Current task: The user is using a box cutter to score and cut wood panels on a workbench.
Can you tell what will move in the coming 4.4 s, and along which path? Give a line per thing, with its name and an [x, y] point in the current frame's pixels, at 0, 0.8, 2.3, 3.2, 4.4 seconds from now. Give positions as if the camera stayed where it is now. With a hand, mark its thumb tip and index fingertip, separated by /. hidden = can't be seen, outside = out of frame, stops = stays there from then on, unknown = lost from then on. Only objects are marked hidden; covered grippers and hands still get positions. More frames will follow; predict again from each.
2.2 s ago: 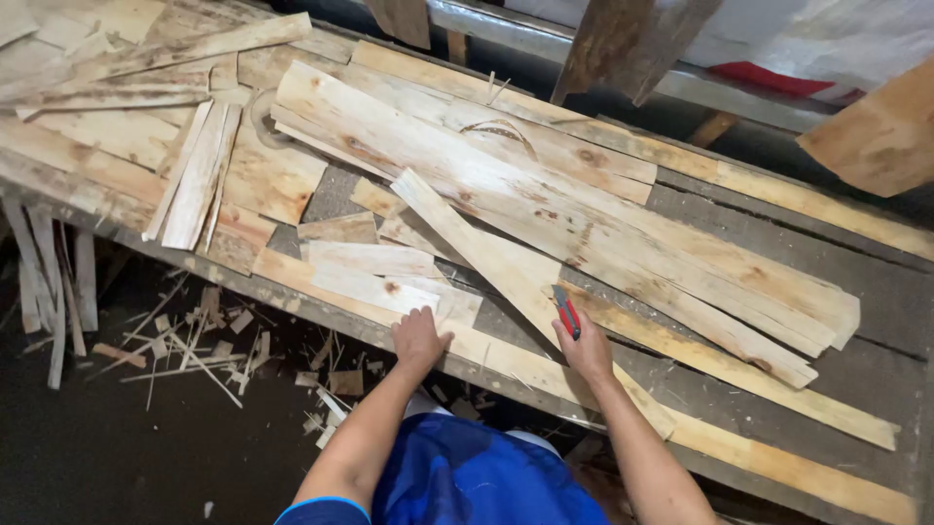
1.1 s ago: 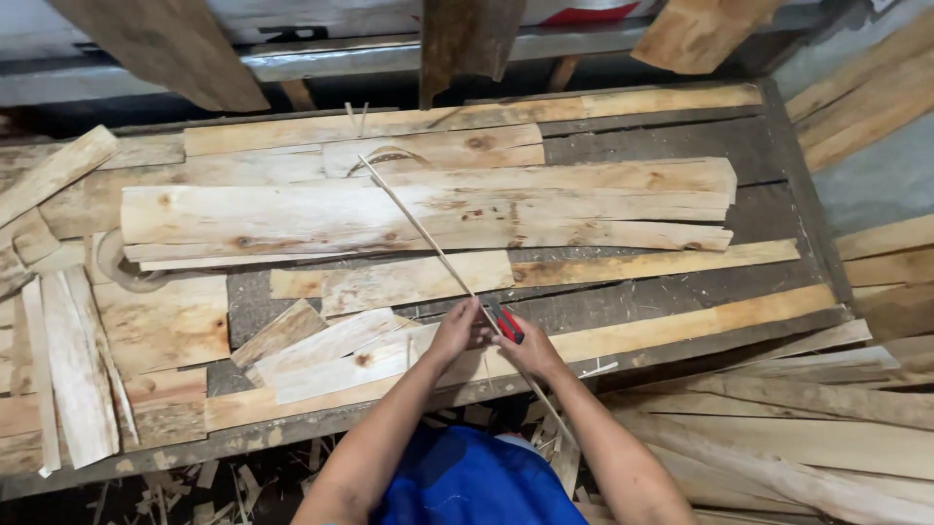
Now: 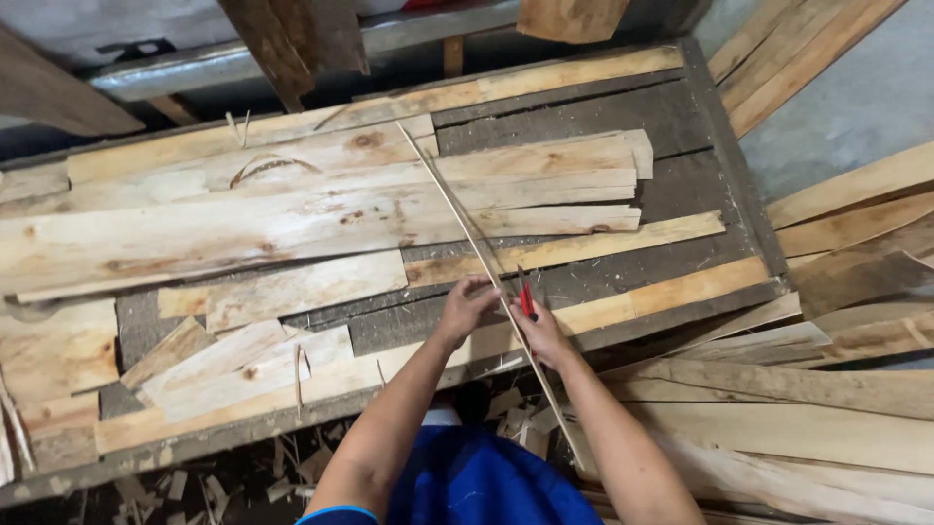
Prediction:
red box cutter: [525, 298] [573, 269] [696, 229] [760, 202] [746, 230]
narrow pale wood strip: [498, 289] [528, 261] [670, 201] [758, 189] [748, 219]
left hand: [496, 290]/[492, 279] [513, 254]/[517, 264] [664, 201]/[683, 166] [708, 218]/[711, 201] [673, 258]/[683, 236]
right hand: [512, 308]/[508, 301] [555, 279]/[551, 274] [699, 244]/[704, 215] [753, 211]/[769, 196] [741, 237]/[756, 220]

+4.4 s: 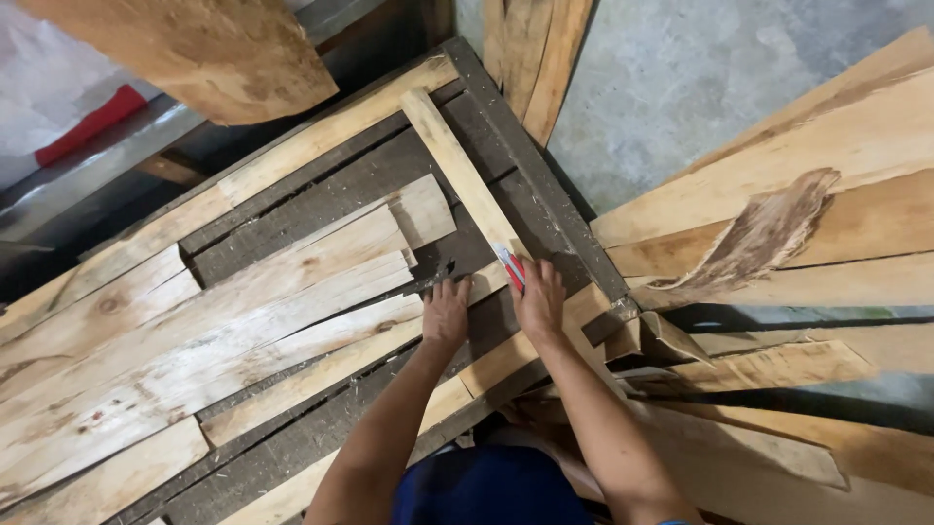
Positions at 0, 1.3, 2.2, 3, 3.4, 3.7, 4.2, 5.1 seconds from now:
red box cutter: [512, 270] [507, 271] [514, 263] [514, 262] [553, 270] [576, 285] [579, 301] [571, 307]
left hand: [461, 311]/[467, 279] [463, 245]/[456, 222] [493, 273]/[492, 238] [495, 272]/[498, 246] [506, 281]/[503, 243] [526, 290]/[506, 237] [534, 289]/[513, 233] [543, 293]/[513, 234]
right hand: [510, 280]/[520, 255] [506, 286]/[516, 261] [514, 280]/[525, 255] [517, 280]/[525, 254] [541, 282]/[558, 265] [557, 294]/[575, 283] [584, 300]/[583, 302] [574, 309]/[567, 311]

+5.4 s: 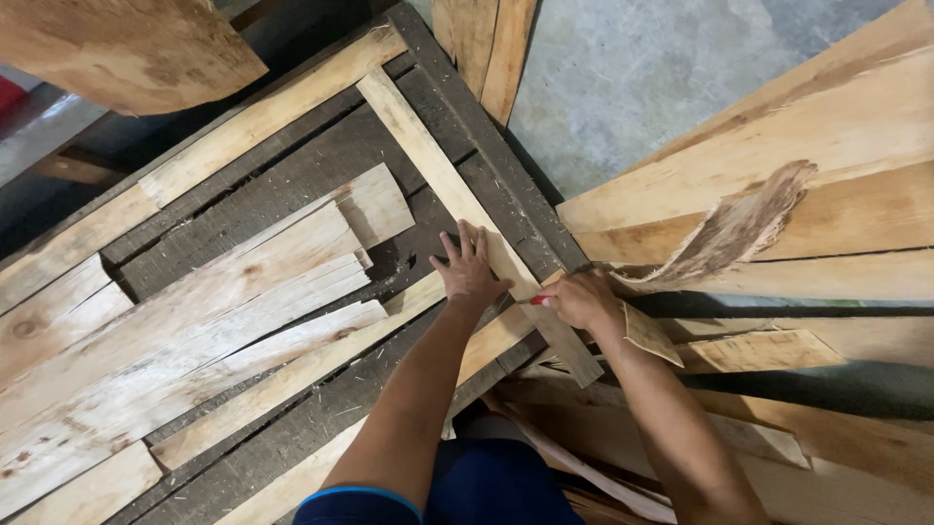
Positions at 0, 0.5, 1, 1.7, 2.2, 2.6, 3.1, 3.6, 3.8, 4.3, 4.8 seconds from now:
red box cutter: [541, 300] [541, 300] [540, 298] [537, 295] [539, 276] [531, 289] [507, 300] [420, 339] [372, 376] [326, 422] [275, 437]
narrow pale wood strip: [480, 230] [479, 231] [478, 229] [478, 229] [475, 227] [482, 230] [459, 230] [402, 206] [361, 238] [313, 395] [316, 396]
left hand: [514, 288]/[480, 226] [514, 288]/[480, 227] [512, 287]/[478, 225] [511, 287]/[478, 224] [509, 285]/[477, 223] [486, 254]/[475, 224] [462, 321]/[457, 314] [402, 377]/[403, 371] [309, 417]/[308, 391] [232, 459]/[236, 437] [245, 459]/[235, 441]
right hand: [547, 302]/[540, 301] [546, 301]/[538, 301] [546, 299]/[537, 297] [542, 294]/[537, 295] [541, 279]/[552, 277] [525, 308]/[545, 281] [496, 319]/[516, 295] [392, 357]/[424, 335] [350, 385]/[369, 365] [314, 432]/[329, 424] [278, 457]/[273, 426]

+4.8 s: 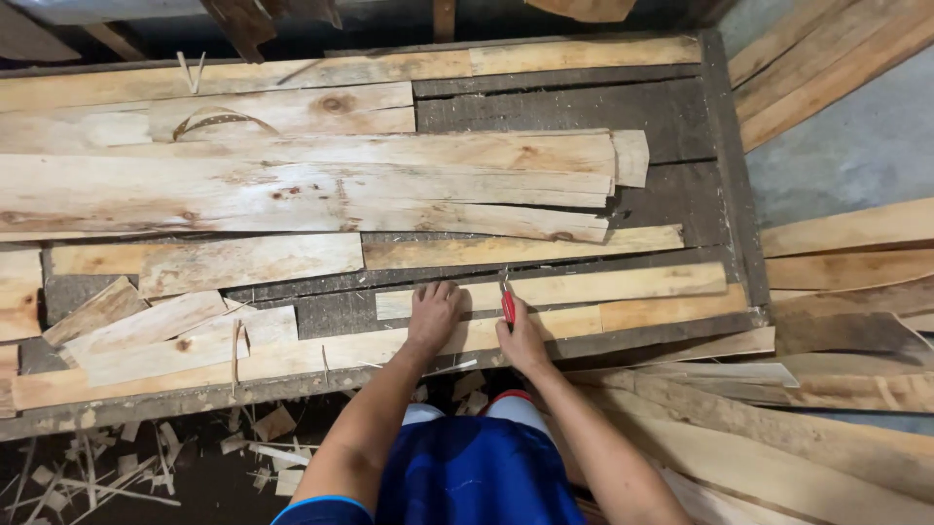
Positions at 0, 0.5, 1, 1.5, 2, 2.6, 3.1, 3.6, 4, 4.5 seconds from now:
red box cutter: [508, 302] [494, 304] [484, 301] [480, 300] [480, 299] [480, 298] hidden hidden hidden [497, 307]
right hand: [501, 319]/[511, 292] [493, 318]/[497, 281] [482, 316]/[488, 279] [481, 314]/[484, 278] [480, 315]/[485, 279] [481, 314]/[487, 278] [479, 317]/[483, 278] [481, 323]/[483, 284] [484, 334]/[484, 294] [493, 332]/[505, 295]

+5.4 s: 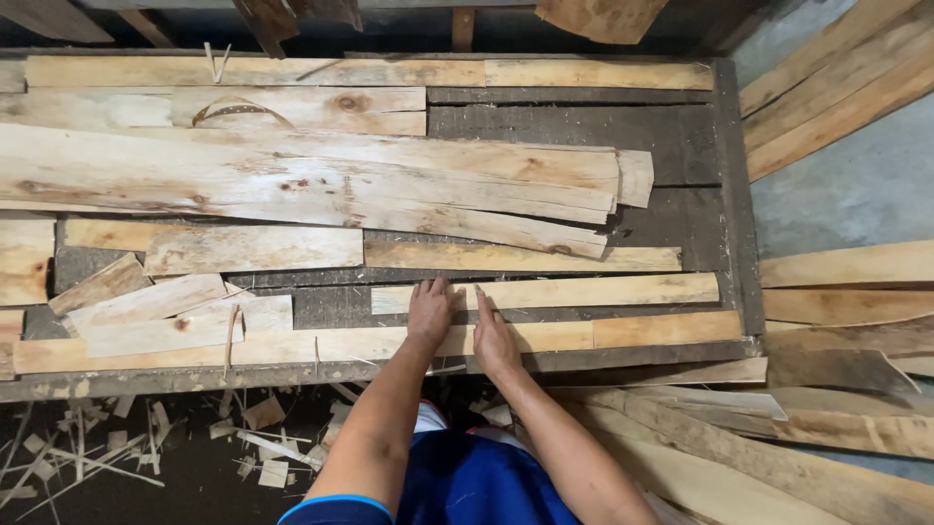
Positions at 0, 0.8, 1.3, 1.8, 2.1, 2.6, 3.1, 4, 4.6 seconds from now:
right hand: [478, 325]/[482, 288] [472, 319]/[477, 286] [473, 332]/[478, 298] [481, 344]/[483, 312] [474, 322]/[478, 286] [472, 321]/[478, 286] [472, 320]/[478, 287] [477, 349]/[479, 317] [478, 325]/[479, 288]

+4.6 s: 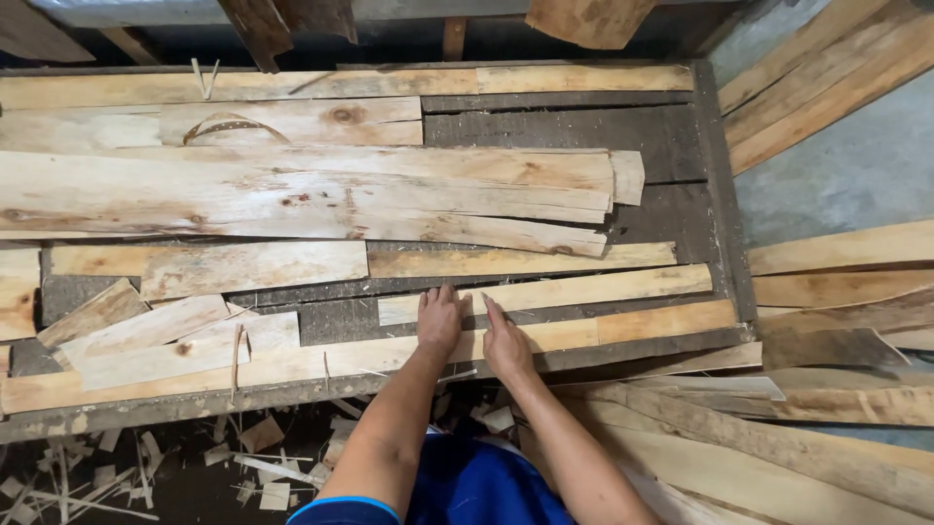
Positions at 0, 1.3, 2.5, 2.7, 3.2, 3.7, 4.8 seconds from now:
red box cutter: hidden [489, 334] [536, 350] [541, 361] [573, 363] [640, 335] [727, 244]
narrow pale wood strip: [546, 295] [594, 292] [608, 297] [611, 300] [613, 309] [673, 309] [739, 186]
left hand: [459, 308]/[470, 296] [460, 312]/[465, 295] [503, 321]/[504, 294] [504, 323]/[508, 294] [527, 334]/[516, 327] [564, 332]/[556, 331] [671, 248]/[671, 244]
right hand: [490, 330]/[489, 293] [495, 360]/[495, 328] [526, 359]/[540, 341] [530, 371]/[540, 358] [558, 364]/[562, 372] [626, 333]/[627, 334] [707, 253]/[734, 245]

